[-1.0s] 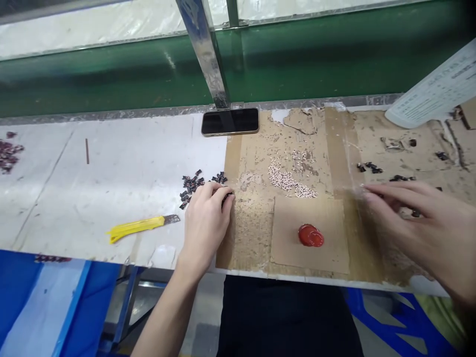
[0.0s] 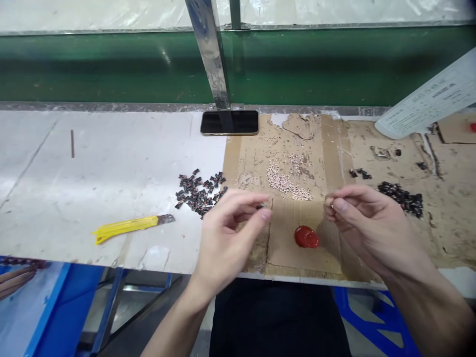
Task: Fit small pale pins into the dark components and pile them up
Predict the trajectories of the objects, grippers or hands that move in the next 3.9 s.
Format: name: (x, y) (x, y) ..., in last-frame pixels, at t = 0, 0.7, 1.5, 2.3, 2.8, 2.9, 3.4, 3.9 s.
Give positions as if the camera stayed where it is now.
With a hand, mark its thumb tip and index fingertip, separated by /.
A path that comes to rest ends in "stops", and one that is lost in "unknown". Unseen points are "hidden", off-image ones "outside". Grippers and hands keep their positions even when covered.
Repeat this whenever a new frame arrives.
small dark component: (260, 207) hidden hidden (298, 241) (325, 253) (328, 257) stops
small pale pin: (330, 203) (337, 223) (346, 246) (330, 251) (342, 256) (342, 255) (335, 257) (333, 259)
left hand: (267, 210)/(270, 201) (325, 232)/(335, 236) (335, 261)/(325, 243) (298, 245)/(301, 237) (329, 255)/(330, 250) (332, 256)/(333, 252) (331, 257)/(334, 253) (342, 263)/(334, 252)
right hand: (328, 203)/(330, 196) (332, 231)/(336, 222) (343, 248)/(344, 252) (332, 250)/(330, 254) (341, 253)/(340, 257) (340, 254)/(340, 258) (333, 257)/(333, 262) (331, 262)/(332, 261)

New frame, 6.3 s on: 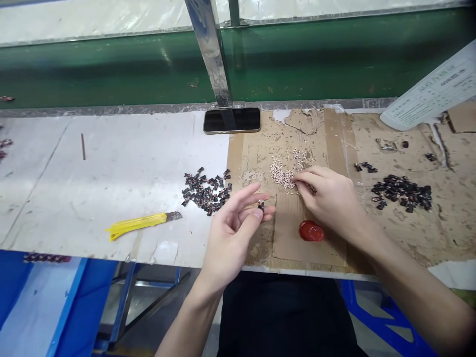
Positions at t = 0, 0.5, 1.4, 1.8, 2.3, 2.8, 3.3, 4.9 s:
small dark component: (261, 206) hidden hidden hidden (275, 220) (273, 223) (323, 247) (352, 253)
small pale pin: hidden hidden (334, 235) (334, 240) (324, 240) (323, 240) (337, 250) hidden
left hand: (262, 205)/(262, 185) (314, 228)/(327, 221) (323, 232)/(336, 238) (323, 239)/(334, 244) (273, 229)/(280, 213) (272, 229)/(280, 220) (322, 250)/(326, 243) (376, 279)/(331, 255)
right hand: (300, 180)/(291, 184) (338, 222)/(344, 220) (327, 242)/(333, 233) (331, 242)/(331, 241) (331, 245)/(327, 242) (330, 246)/(325, 243) (337, 249)/(336, 253) unknown

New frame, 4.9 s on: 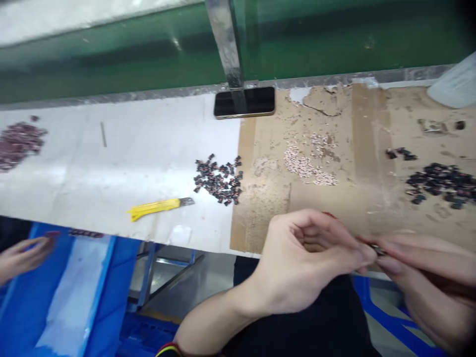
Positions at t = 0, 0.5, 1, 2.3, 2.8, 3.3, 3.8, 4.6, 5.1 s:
small pale pin: hidden hidden hidden (344, 178) (351, 203) (343, 185) (352, 206) (334, 233) (333, 233)
left hand: (408, 281)/(350, 250) (420, 274)/(341, 248) (257, 161)/(257, 155) (303, 192)/(297, 191) (344, 204)/(350, 202) (334, 189)/(345, 185) (343, 208)/(354, 210) (298, 233)/(301, 227) (296, 233)/(303, 229)

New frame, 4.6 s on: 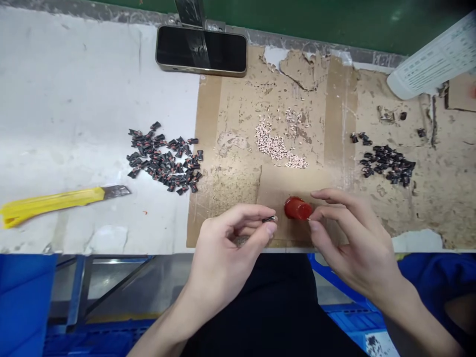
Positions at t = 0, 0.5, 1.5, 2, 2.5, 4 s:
small dark component: (271, 219) (273, 218) (326, 240) (329, 232) hidden hidden
left hand: (273, 223)/(276, 217) (271, 224)/(280, 219) (321, 242)/(324, 243) (346, 247)/(313, 217) (178, 184)/(189, 176) (347, 207)/(359, 208)
right hand: (315, 221)/(313, 220) (314, 223)/(311, 220) (326, 243)/(330, 247) unknown

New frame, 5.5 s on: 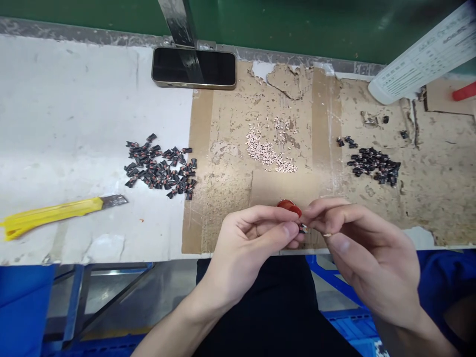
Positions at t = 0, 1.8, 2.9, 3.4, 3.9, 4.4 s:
small dark component: hidden (141, 145) hidden hidden hidden (250, 206)
small pale pin: hidden hidden hidden (311, 211) (311, 237) (300, 220)
left hand: (302, 225)/(301, 222) (136, 148)/(152, 146) (310, 199)/(325, 194) (315, 217)/(312, 224) (335, 255)/(314, 251) (258, 213)/(259, 205)

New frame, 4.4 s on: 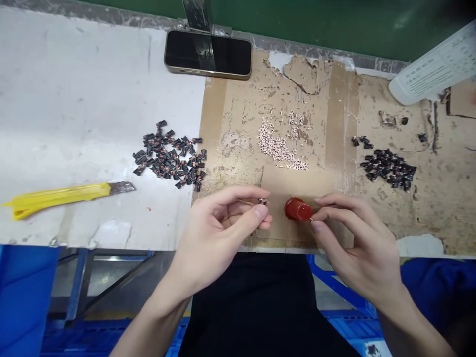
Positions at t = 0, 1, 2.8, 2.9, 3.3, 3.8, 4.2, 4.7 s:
small dark component: (263, 201) (322, 230) hidden hidden hidden hidden hidden hidden
small dark component: hidden hidden hidden hidden (134, 159) (186, 164) (342, 192) hidden
small pale pin: (311, 219) (330, 231) hidden hidden hidden hidden hidden hidden
small pale pin: hidden hidden hidden hidden hidden hidden (350, 189) (345, 211)
left hand: (271, 209)/(271, 201) (325, 231)/(321, 228) (135, 173)/(154, 166) (134, 175)/(155, 166) (138, 167)/(144, 149) (189, 169)/(196, 160) (339, 197)/(346, 195) (361, 220)/(350, 228)
right hand: (318, 222)/(315, 219) (328, 230)/(331, 235) unknown

